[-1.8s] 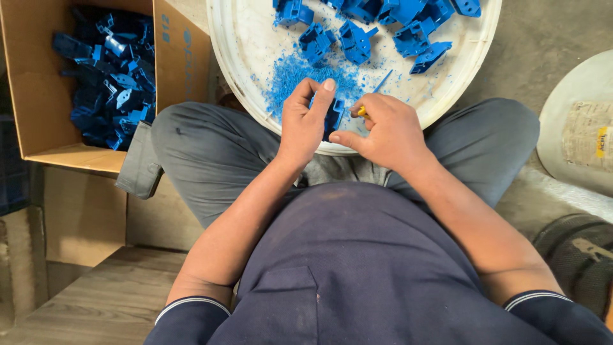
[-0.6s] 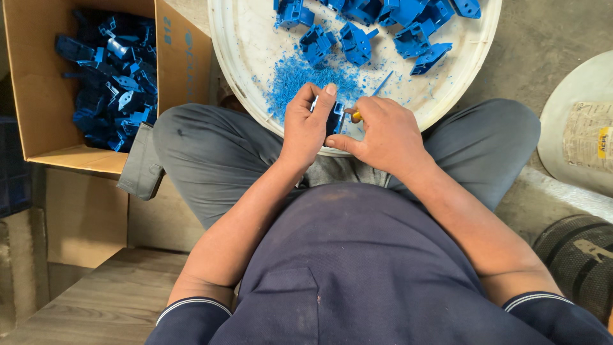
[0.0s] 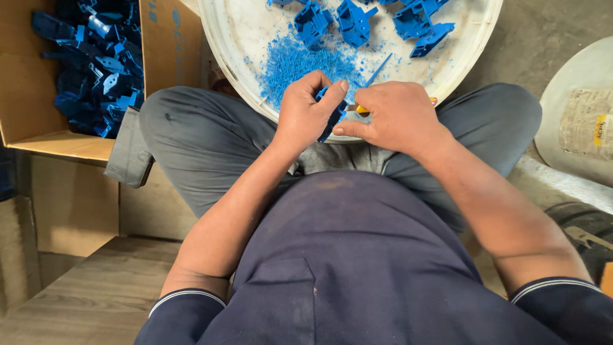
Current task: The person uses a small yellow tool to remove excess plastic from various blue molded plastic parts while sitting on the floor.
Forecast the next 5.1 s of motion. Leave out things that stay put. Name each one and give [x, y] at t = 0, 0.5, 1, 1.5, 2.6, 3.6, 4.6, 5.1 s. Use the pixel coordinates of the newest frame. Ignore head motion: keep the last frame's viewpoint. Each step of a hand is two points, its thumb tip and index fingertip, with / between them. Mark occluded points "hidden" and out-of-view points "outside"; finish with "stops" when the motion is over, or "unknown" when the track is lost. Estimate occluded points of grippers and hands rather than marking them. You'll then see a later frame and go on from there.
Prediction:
blue molded plastic part: [330, 114] [331, 115] [330, 102] [330, 105] [330, 101] [328, 95] [329, 86] [329, 86]
small yellow utility knife: [362, 109] [363, 120] [357, 94] [353, 98] [354, 97] [350, 100] [355, 108] [358, 97]
left hand: [344, 84]/[329, 99] [346, 87]/[331, 100] [334, 71]/[324, 90] [334, 72]/[325, 91] [334, 64]/[327, 84] [330, 57]/[324, 79] [312, 48]/[315, 62] [304, 59]/[309, 62]
right hand: [337, 133]/[367, 112] [341, 133]/[371, 125] [326, 137]/[353, 100] [322, 144]/[355, 103] [321, 144]/[351, 101] [321, 132]/[349, 100] [328, 122]/[357, 119] [330, 111]/[359, 106]

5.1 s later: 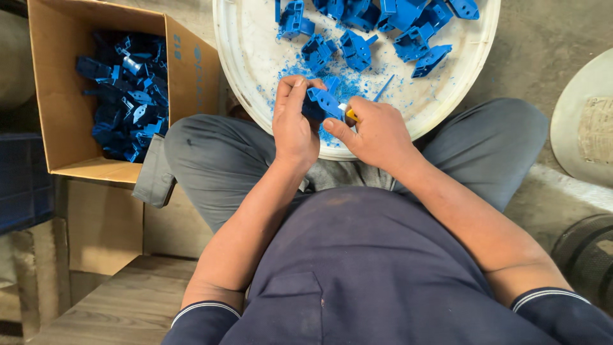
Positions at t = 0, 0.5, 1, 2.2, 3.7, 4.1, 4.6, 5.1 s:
small yellow utility knife: [351, 113] [349, 118] [350, 91] [338, 131] [352, 114] [351, 115] [351, 112] [362, 116]
left hand: [298, 82]/[303, 84] [297, 83]/[303, 85] [314, 87]/[306, 79] [307, 78]/[317, 94] [325, 82]/[318, 92] [324, 81]/[318, 92] [332, 82]/[321, 96] [332, 83]/[322, 99]
right hand: [325, 127]/[353, 122] [324, 122]/[351, 127] [352, 90]/[358, 92] [338, 129]/[349, 124] [327, 132]/[352, 118] [326, 132]/[352, 118] [327, 132]/[350, 117] [331, 141]/[349, 116]

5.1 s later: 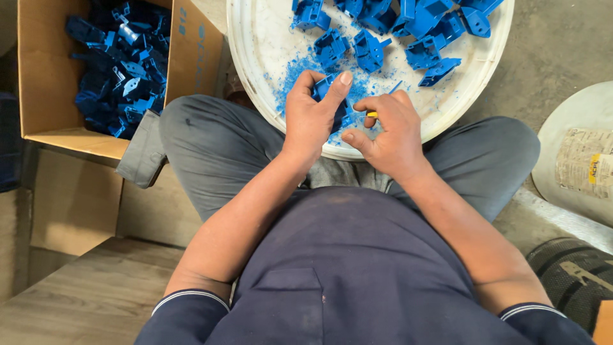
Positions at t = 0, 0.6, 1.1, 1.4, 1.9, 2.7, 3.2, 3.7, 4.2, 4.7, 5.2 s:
blue molded plastic part: [334, 101] [339, 110] [340, 111] [341, 110] [337, 104] [334, 117] [338, 119] stops
small yellow utility knife: [372, 114] [359, 125] [360, 122] [357, 128] [368, 113] [359, 112] [356, 112] [357, 112] [356, 116] [356, 114] [353, 121]
left hand: [345, 76]/[332, 92] [358, 87]/[336, 97] [355, 87]/[340, 93] [354, 86]/[341, 92] [340, 80]/[336, 75] [334, 81]/[328, 76] [336, 87]/[331, 76] [336, 88]/[332, 78] [336, 90]/[332, 82] stops
right hand: [337, 137]/[358, 113] [334, 145]/[364, 128] [329, 145]/[361, 127] [329, 145]/[361, 130] [348, 117]/[360, 112] [341, 128]/[349, 110] [324, 151]/[352, 115] [325, 151]/[353, 115] [325, 150]/[357, 120] [325, 150]/[353, 118] [323, 148]/[355, 123]

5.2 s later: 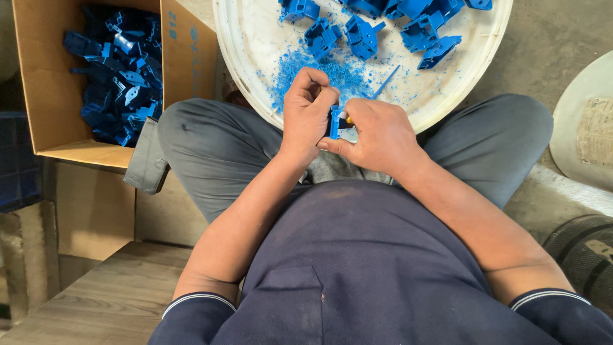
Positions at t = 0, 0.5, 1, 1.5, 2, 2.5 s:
blue molded plastic part: [336, 121] [335, 118] [334, 115] [335, 115] [334, 108] [337, 114]
small yellow utility knife: [349, 119] [349, 116] [348, 128] [348, 128] [355, 117] [365, 102]
left hand: [333, 90]/[327, 86] [334, 91]/[325, 86] [333, 87]/[325, 85] [334, 86]/[325, 84] [327, 75]/[323, 80] [324, 80]/[328, 102]
right hand: [321, 148]/[351, 121] [319, 146]/[349, 119] [320, 140]/[349, 130] [321, 140]/[350, 130] [332, 126]/[352, 121] [335, 136]/[359, 106]

